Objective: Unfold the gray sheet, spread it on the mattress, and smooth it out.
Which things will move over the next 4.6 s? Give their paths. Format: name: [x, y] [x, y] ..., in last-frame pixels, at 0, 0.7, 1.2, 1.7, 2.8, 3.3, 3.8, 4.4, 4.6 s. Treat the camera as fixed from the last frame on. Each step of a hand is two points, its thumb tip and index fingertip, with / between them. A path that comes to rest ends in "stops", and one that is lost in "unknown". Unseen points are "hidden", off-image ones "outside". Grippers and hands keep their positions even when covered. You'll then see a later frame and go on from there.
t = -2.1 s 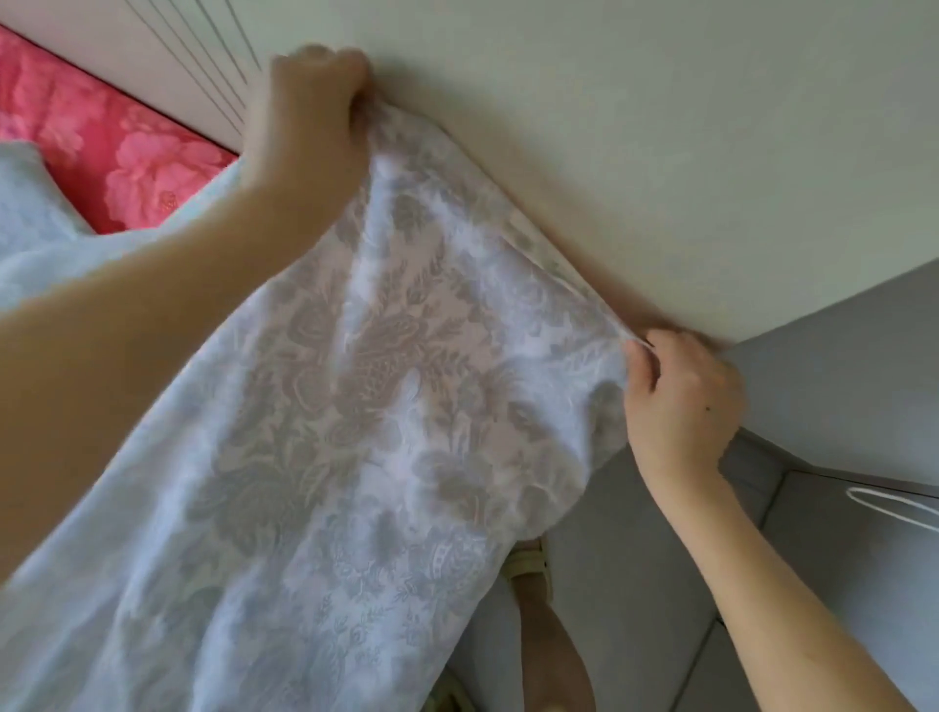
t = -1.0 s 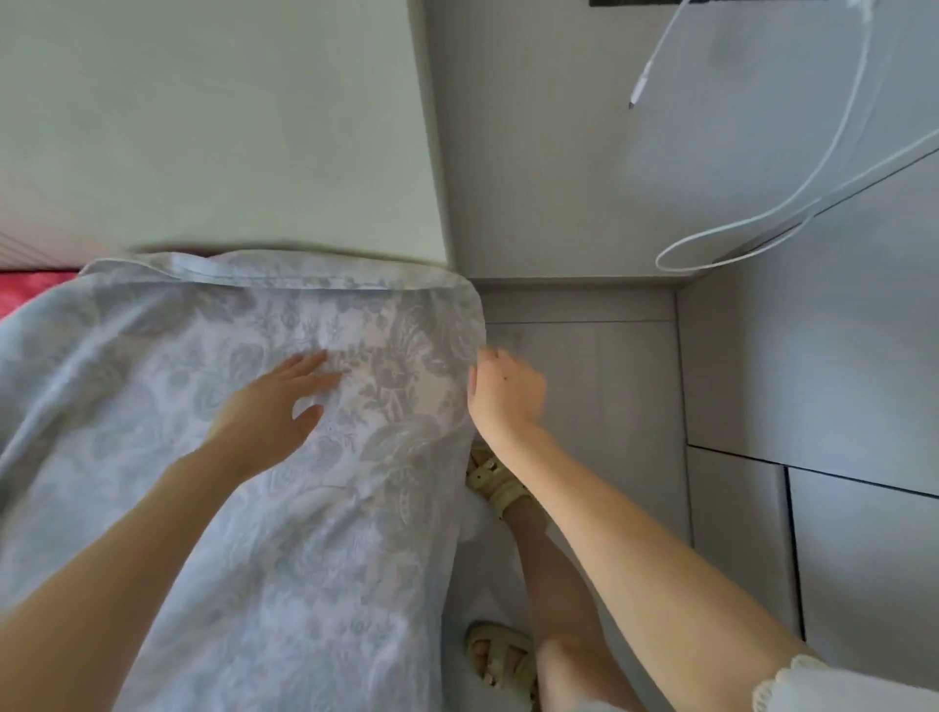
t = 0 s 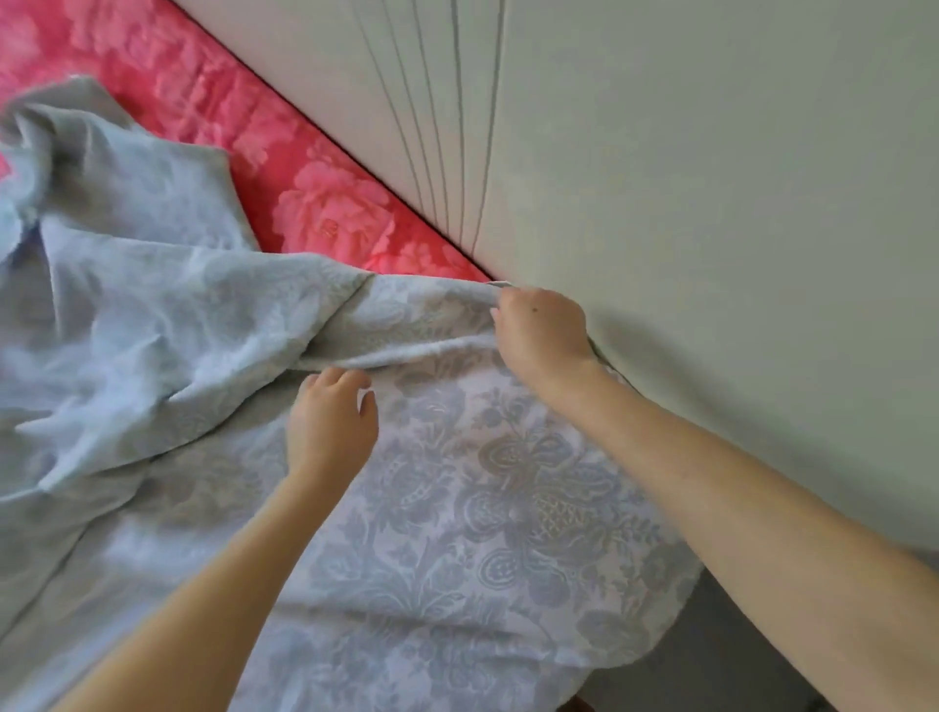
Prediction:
gray floral sheet: [367, 499] [176, 377] [192, 368] [137, 318] [149, 346] [214, 348] [230, 300] [284, 327] [274, 335]
left hand: [364, 388]/[365, 378] [184, 396]/[175, 389] [71, 333]/[52, 355] [25, 322]/outside unknown
right hand: [517, 307]/[510, 297] [221, 251]/[266, 248] [164, 127]/[144, 127] [27, 77]/[43, 29] [51, 75]/[43, 42] [233, 227]/[242, 230] outside [224, 86]/[250, 60] [223, 136]/[218, 141]

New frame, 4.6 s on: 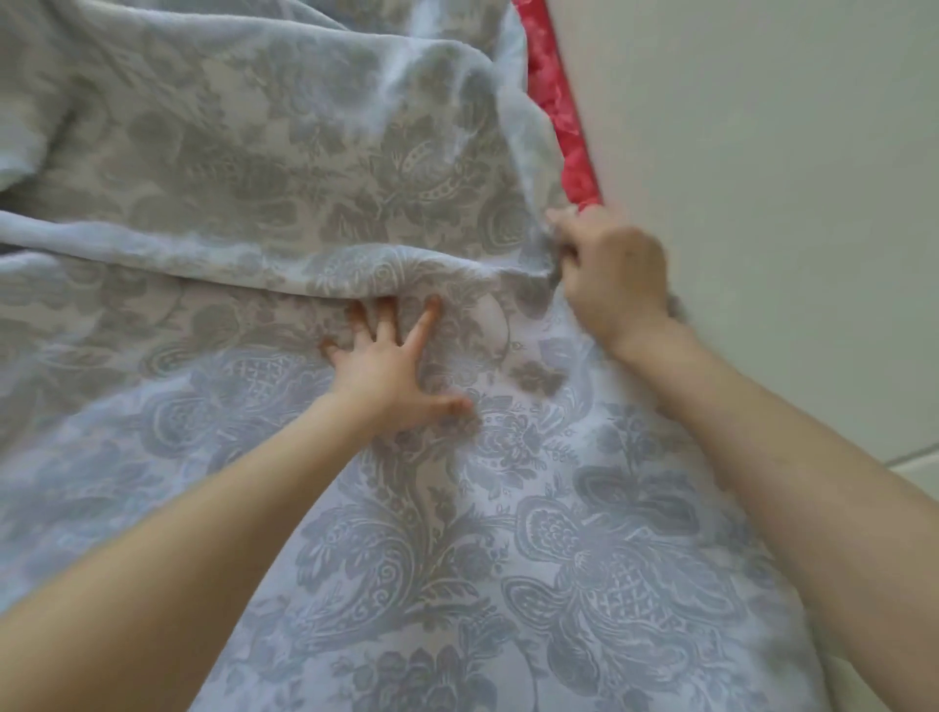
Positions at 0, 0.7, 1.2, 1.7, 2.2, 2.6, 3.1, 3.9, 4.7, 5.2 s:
gray floral sheet: [396, 455] [399, 406] [432, 343] [450, 375] [384, 530] outside stops
left hand: [473, 396]/[433, 294] [452, 316]/[461, 284] [463, 264]/[456, 214] [451, 281]/[445, 243] [326, 610]/[316, 523] outside unknown
right hand: [564, 248]/[547, 242] [509, 230]/[546, 243] [654, 36]/[651, 1] [572, 316]/[601, 290] [613, 648]/[655, 585] outside unknown

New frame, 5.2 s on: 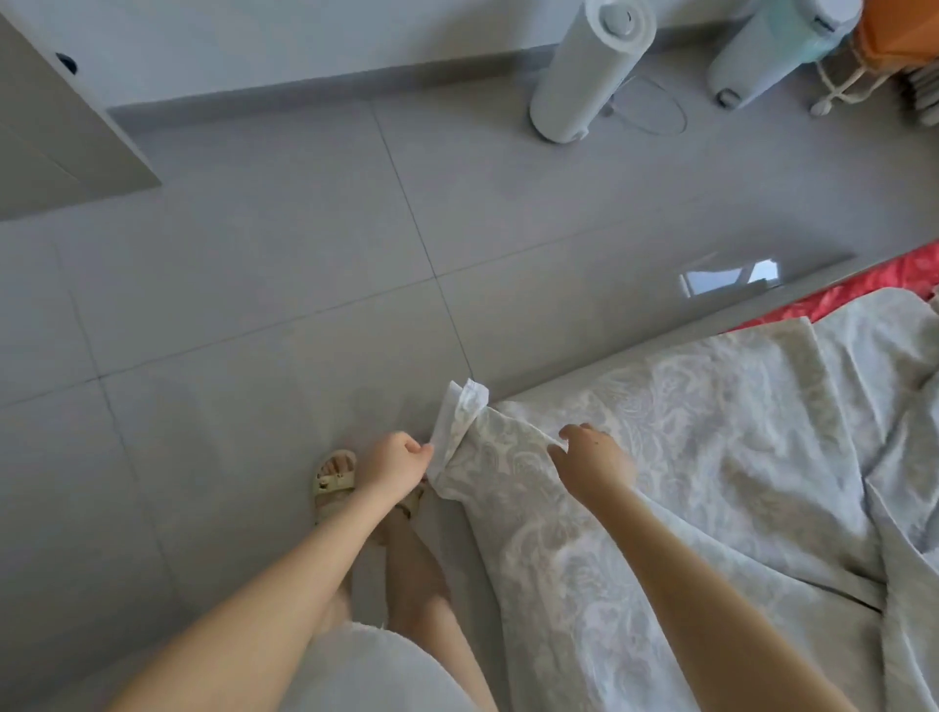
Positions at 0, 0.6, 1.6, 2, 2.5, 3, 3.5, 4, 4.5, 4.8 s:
gray floral sheet: [734, 499] [636, 471] [588, 424] [678, 501] [752, 537] [798, 616] [714, 630] stops
left hand: [429, 439]/[420, 457] [440, 417]/[430, 421] [349, 344]/[337, 357] [504, 406]/[490, 446] [496, 430]/[490, 443] [469, 394]/[451, 407] [648, 258]/[636, 262] outside outside outside
right hand: [555, 433]/[562, 430] [582, 393]/[581, 382] [572, 251]/[573, 239] [599, 410]/[627, 391] [645, 459]/[638, 462] [624, 438]/[608, 437] [789, 435]/[772, 445] outside outside outside

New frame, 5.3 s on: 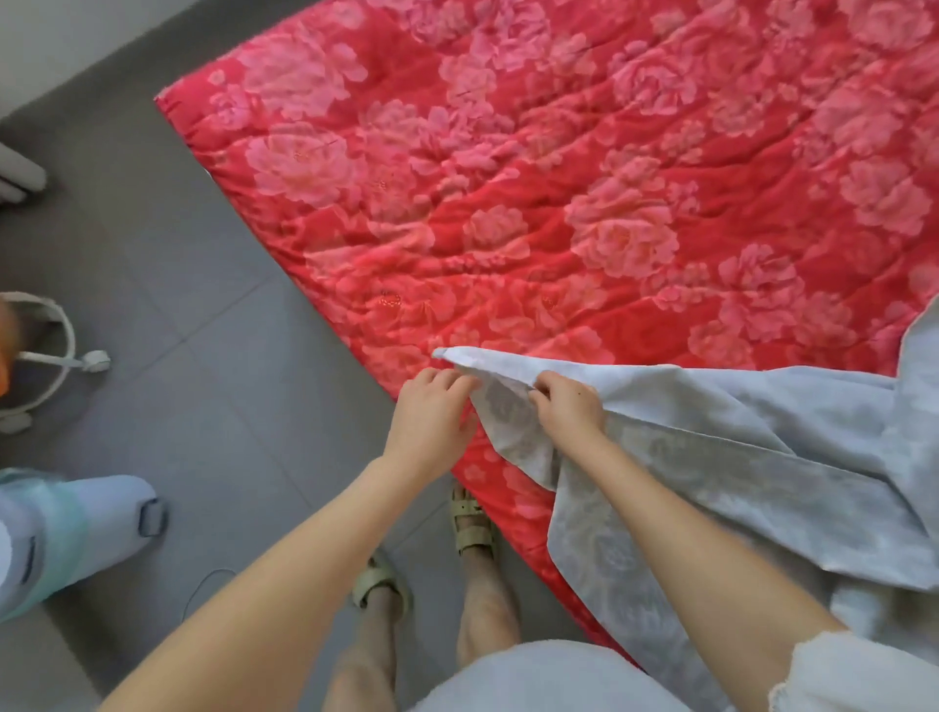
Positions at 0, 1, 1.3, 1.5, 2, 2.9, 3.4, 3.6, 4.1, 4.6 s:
gray floral sheet: [763, 499] [565, 519] [269, 219] [179, 87] outside [742, 204] [742, 204] [742, 204] [742, 204] [679, 181]
left hand: [462, 428]/[465, 402] outside outside outside outside outside outside outside outside outside
right hand: [536, 389]/[540, 402] [593, 77]/[585, 81] outside outside outside outside outside outside outside outside

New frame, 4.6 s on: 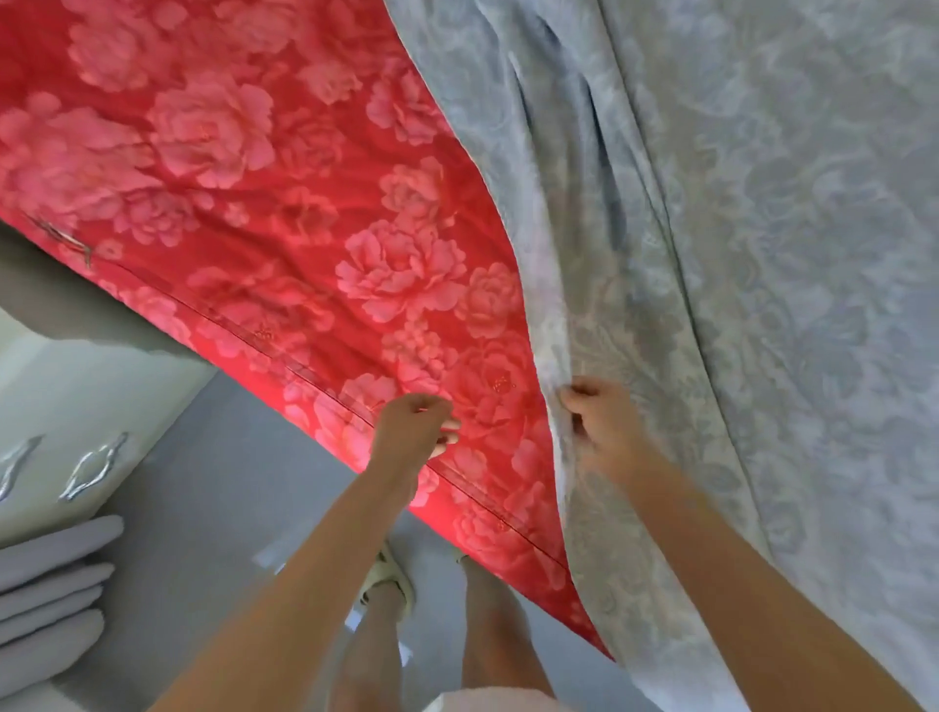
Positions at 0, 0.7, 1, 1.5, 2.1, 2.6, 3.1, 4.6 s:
gray floral sheet: [748, 308] [781, 286] [701, 267] [609, 227] [588, 148] [588, 148] outside outside
left hand: [447, 406]/[453, 410] [456, 356]/[462, 357] [427, 241]/[441, 270] [110, 288]/[80, 288] outside outside outside/[31, 65] outside
right hand: [564, 394]/[561, 405] [616, 305]/[613, 310] [444, 394]/[483, 392] [42, 593]/[78, 597] [14, 186]/[69, 218] [61, 77]/[94, 42] [90, 9]/outside outside

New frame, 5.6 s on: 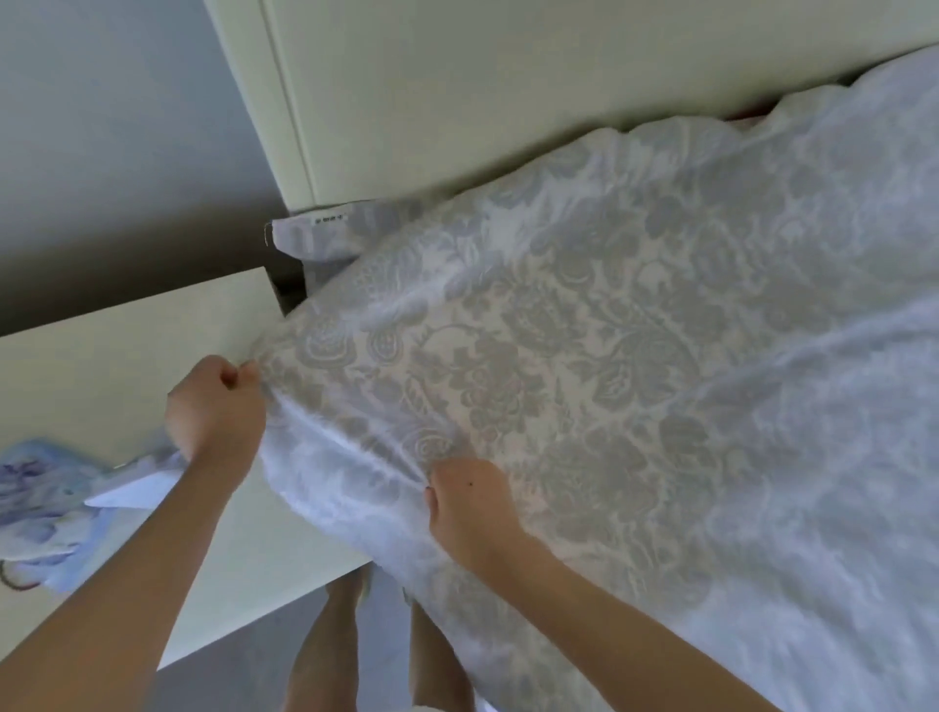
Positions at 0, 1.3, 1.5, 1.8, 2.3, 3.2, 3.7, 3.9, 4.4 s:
gray floral sheet: [646, 382] [712, 367] [720, 386] [715, 430] [704, 516] [752, 619] outside outside outside
right hand: [437, 487]/[440, 495] [523, 356]/[525, 344] [526, 434]/[539, 414] [540, 572]/[577, 526] [568, 653]/[552, 675] outside outside outside outside

